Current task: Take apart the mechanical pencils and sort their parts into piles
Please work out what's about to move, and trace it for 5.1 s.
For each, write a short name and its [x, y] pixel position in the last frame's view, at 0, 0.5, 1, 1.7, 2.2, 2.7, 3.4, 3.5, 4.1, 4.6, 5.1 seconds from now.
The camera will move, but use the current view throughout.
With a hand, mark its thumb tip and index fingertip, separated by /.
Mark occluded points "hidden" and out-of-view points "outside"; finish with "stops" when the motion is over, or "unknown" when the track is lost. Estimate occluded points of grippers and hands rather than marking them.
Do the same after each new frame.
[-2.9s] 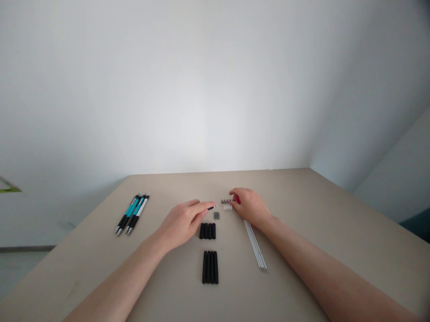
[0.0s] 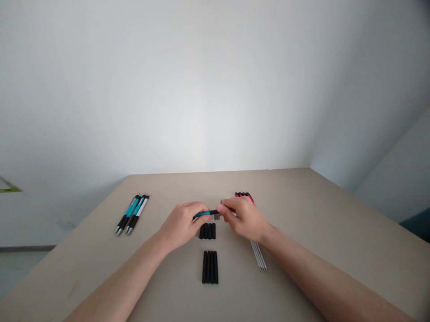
teal pen barrel: [202, 214] [201, 216] [202, 216] [201, 216] [202, 215] [202, 215] [198, 212] [197, 212] [193, 209] stops
short black rubber grip: [214, 212] [213, 213] [214, 213] [214, 213] [213, 212] [215, 212] [218, 215] [220, 214] [229, 203] [227, 230] [223, 240]
left hand: [210, 215]/[206, 220] [211, 216]/[201, 228] [211, 216]/[212, 222] [211, 217]/[215, 220] [210, 216]/[205, 225] [211, 216]/[203, 224] [210, 217]/[206, 226] [211, 216]/[207, 226] [206, 208]/[192, 218] [203, 205]/[190, 216] [203, 205]/[192, 216]
right hand: [218, 208]/[223, 219] [219, 209]/[225, 221] [218, 211]/[221, 218] [218, 210]/[224, 222] [218, 210]/[225, 222] [218, 210]/[226, 222] [215, 216]/[219, 223] [216, 214]/[221, 223] [226, 205]/[231, 217] [227, 234]/[218, 226] [235, 240]/[220, 236]

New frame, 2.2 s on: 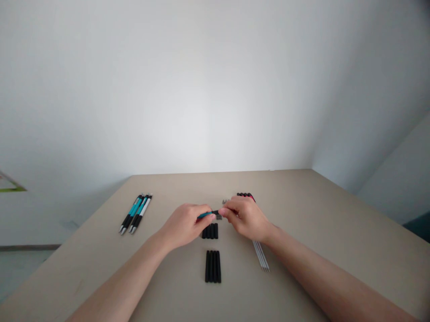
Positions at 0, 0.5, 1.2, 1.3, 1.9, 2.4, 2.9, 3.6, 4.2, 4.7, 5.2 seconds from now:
teal pen barrel: [205, 215] [205, 214] [201, 212] [200, 211] [196, 209] stops
short black rubber grip: [216, 212] [218, 212] [220, 214] [222, 214] [232, 203] [229, 229] [225, 239] [229, 231] [230, 234] [221, 228] [220, 229]
left hand: [213, 216]/[208, 224] [214, 215]/[206, 224] [213, 216]/[209, 226] [213, 216]/[210, 225] [209, 208]/[195, 218] stops
right hand: [221, 210]/[228, 222] [221, 209]/[228, 221] [218, 215]/[222, 222] [219, 214]/[224, 223] [229, 205]/[234, 217] [230, 234]/[221, 226] [237, 240]/[223, 235] [242, 236]/[226, 228] [240, 241]/[226, 233] [220, 240]/[222, 224] [218, 241]/[220, 224]

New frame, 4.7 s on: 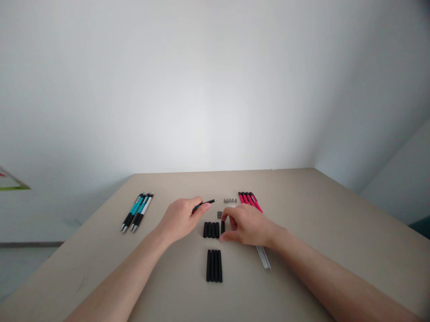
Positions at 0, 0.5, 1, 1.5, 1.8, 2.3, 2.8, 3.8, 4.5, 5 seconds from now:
teal pen barrel: [196, 207] [196, 208] [202, 212] [204, 215] [205, 216] [205, 216] [206, 215] [200, 214] [195, 211] [198, 214]
long black pen tube: [209, 202] [210, 203] [214, 209] [216, 212] [215, 214] [216, 214] [221, 211] [226, 203] [228, 203] [219, 213]
left hand: [208, 205]/[196, 215] [209, 205]/[196, 216] [212, 211]/[206, 219] [214, 217]/[210, 224] [215, 218]/[211, 224] [216, 217]/[214, 223] [216, 217]/[214, 223] [210, 210]/[209, 220] [207, 205]/[206, 214] [212, 210]/[213, 220]
right hand: [222, 240]/[224, 223] [220, 241]/[222, 224] [219, 225]/[221, 216] [223, 213]/[222, 217] [220, 212]/[225, 222] [220, 210]/[224, 221] [220, 212]/[222, 218] [230, 205]/[226, 206] [232, 204]/[231, 206] [220, 219]/[218, 211]

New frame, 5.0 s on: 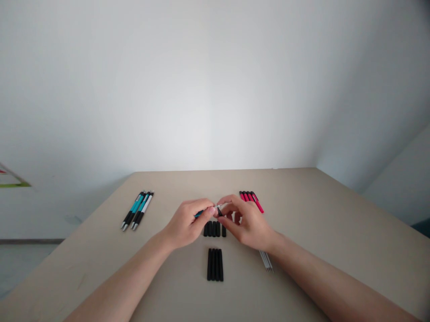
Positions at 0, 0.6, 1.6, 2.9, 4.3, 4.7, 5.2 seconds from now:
long black pen tube: [220, 213] [222, 218] [229, 241] [234, 260] [226, 267] stops
right hand: [222, 219]/[219, 210] [222, 215]/[222, 212] [225, 242]/[230, 240] [246, 255]/[234, 267] [236, 260]/[237, 257] [234, 258]/[236, 255] [236, 290]/[241, 270]

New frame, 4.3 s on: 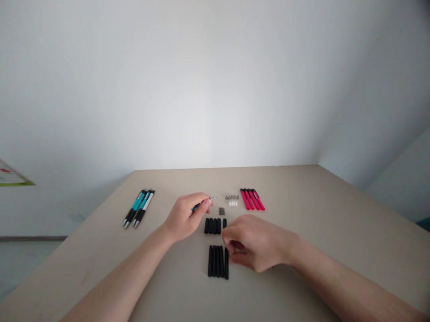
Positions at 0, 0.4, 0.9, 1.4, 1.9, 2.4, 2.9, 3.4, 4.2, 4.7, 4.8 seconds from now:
teal pen barrel: [196, 207] [195, 208] [197, 206] [197, 206] [197, 207] [196, 208] [196, 209] [203, 218] [199, 208] stops
white ink refill: [212, 198] [211, 198] [212, 197] [212, 197] [212, 198] [212, 199] [212, 200] [219, 214] [214, 202] stops
left hand: [209, 203]/[209, 212] [209, 203]/[209, 212] [209, 202]/[210, 212] [209, 202]/[210, 212] [210, 203]/[210, 212] [209, 203]/[209, 213] [210, 205]/[210, 215] [217, 217]/[215, 228] [210, 205]/[210, 214] stops
right hand: [237, 257]/[238, 254] [235, 255]/[236, 252] [236, 286]/[241, 266] [234, 282]/[236, 264] [236, 280]/[234, 259] [232, 271]/[226, 242] [233, 266]/[226, 242] [224, 212]/[234, 225] [233, 209]/[233, 212] [233, 215]/[234, 218] [234, 214]/[235, 218]

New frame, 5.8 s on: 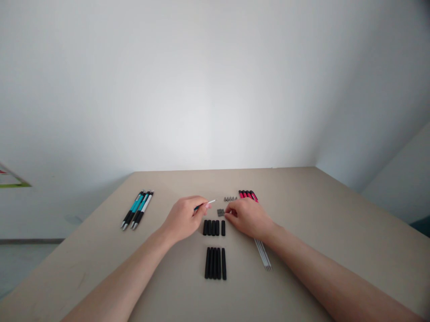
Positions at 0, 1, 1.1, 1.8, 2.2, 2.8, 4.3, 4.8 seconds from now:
white ink refill: [211, 202] [216, 211] [217, 210] [233, 223] [237, 228] [249, 236] [249, 243] [252, 245]
left hand: [208, 204]/[208, 214] [213, 212]/[211, 222] [213, 211]/[211, 222] [214, 213]/[217, 220] [218, 216]/[222, 211] [214, 211]/[219, 206] stops
right hand: [228, 213]/[227, 216] [220, 211]/[220, 215] [222, 209]/[222, 214] [231, 222]/[235, 229] [229, 224]/[233, 227] [248, 228]/[250, 233] [251, 222]/[252, 221] [249, 237]/[246, 232]

